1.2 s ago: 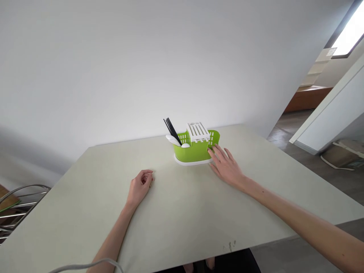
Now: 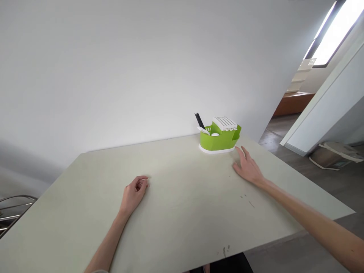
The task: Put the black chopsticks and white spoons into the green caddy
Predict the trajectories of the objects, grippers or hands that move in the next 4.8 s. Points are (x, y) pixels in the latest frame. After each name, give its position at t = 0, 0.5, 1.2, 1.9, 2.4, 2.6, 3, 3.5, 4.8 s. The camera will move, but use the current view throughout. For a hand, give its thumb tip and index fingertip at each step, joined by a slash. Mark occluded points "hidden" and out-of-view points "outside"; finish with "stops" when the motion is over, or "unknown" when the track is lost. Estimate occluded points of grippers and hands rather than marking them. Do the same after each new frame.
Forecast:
left hand: (147, 181)/(148, 180) (146, 178)/(149, 180) (146, 177)/(148, 185) (158, 188)/(159, 190) (163, 188)/(164, 189) (163, 186)/(164, 187) (162, 187)/(162, 188) (160, 185)/(160, 188) (162, 188)/(163, 192)
right hand: (235, 161)/(237, 148) (235, 163)/(234, 157) (235, 163)/(235, 157) (238, 164)/(237, 158) (238, 163)/(235, 157) (237, 163)/(234, 157) (236, 163)/(233, 156) (236, 162)/(233, 156) (231, 147)/(236, 135)

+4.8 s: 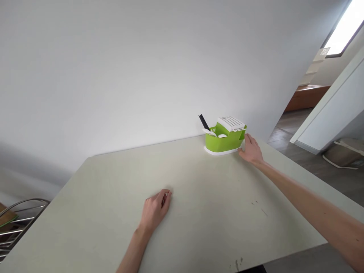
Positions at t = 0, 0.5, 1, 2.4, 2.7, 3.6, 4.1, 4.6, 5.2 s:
green cutlery caddy: (225, 139) (222, 141) (215, 147) (197, 171) stops
bunch of black chopsticks: (204, 123) (204, 123) (204, 123) (204, 123) (204, 123) (152, 127) (105, 185) (98, 209) (88, 238)
left hand: (169, 194)/(170, 197) (169, 194)/(170, 198) (170, 193)/(170, 197) (153, 181)/(156, 184) (153, 151)/(155, 156) (131, 103)/(140, 112) (94, 144)/(100, 153) unknown
right hand: (239, 148)/(244, 135) (234, 156)/(235, 142) (229, 164)/(227, 148) (236, 192)/(233, 170) (241, 188)/(238, 173) (241, 189)/(236, 176) (242, 191)/(237, 179) stops

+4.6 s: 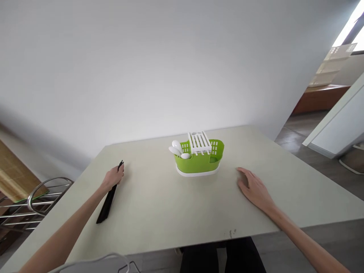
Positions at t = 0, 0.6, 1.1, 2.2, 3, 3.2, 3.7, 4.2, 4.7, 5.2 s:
bunch of black chopsticks: (117, 177) (110, 199) stops
white soup spoon: (185, 156) (185, 156) (185, 156) (186, 155) (144, 143) (131, 159) (116, 193) (124, 193) (127, 190) (125, 186)

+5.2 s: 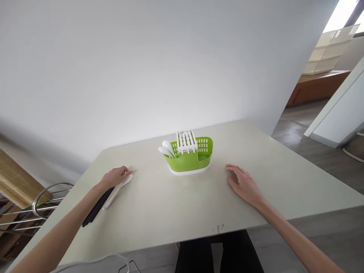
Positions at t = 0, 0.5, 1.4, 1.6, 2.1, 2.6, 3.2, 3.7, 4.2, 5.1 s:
white soup spoon: (165, 152) (167, 152) (124, 186) (123, 195) (119, 201) (126, 191) (124, 190) stops
white soup spoon: (168, 146) (168, 146) (168, 146) (168, 146) (168, 146) (168, 146) (169, 148) (139, 134) (134, 190) (126, 195)
left hand: (133, 170)/(129, 174) (168, 144)/(160, 151) (132, 161)/(132, 173) (134, 171)/(129, 185) (138, 174)/(133, 185) (136, 172)/(131, 184) (172, 145)/(166, 148) (129, 120)/(125, 128) (146, 171)/(142, 177) (141, 176)/(137, 177)

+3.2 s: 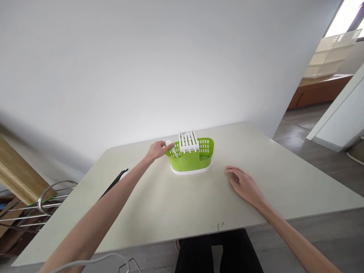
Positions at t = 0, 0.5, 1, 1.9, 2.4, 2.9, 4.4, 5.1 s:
green cutlery caddy: (190, 155) (190, 155) (190, 155) (190, 155) (190, 155) (194, 156) (134, 150) (134, 150)
white soup spoon: (172, 147) (143, 133) (138, 187) (129, 192) (131, 188) stops
left hand: (174, 145)/(168, 148) (135, 120)/(130, 128) (149, 169)/(145, 175) (144, 174)/(140, 175) (142, 169)/(138, 169) (197, 158)/(196, 141) (163, 176)/(164, 162) (168, 163)/(172, 170)
right hand: (231, 177)/(226, 175) (231, 176)/(226, 176) (232, 178)/(227, 176) (233, 178)/(228, 177) (232, 178)/(228, 177) (233, 177)/(228, 177) (231, 178)/(229, 178) (216, 168)/(219, 158)

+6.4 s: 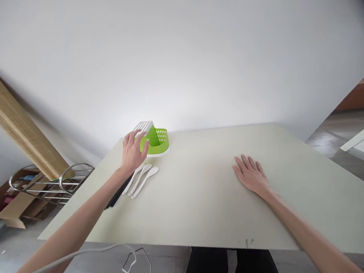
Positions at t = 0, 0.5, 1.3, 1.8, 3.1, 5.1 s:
green cutlery caddy: (149, 141) (149, 140) (192, 138) (217, 141) stops
left hand: (149, 142)/(148, 133) (144, 141)/(141, 129) (190, 139)/(194, 127) (213, 160)/(223, 147) (122, 181)/(119, 179) unknown
right hand: (235, 167)/(236, 159) (243, 192)/(243, 174) (245, 197)/(245, 180) (246, 197)/(246, 180) (249, 201)/(249, 183) (247, 197)/(246, 181)

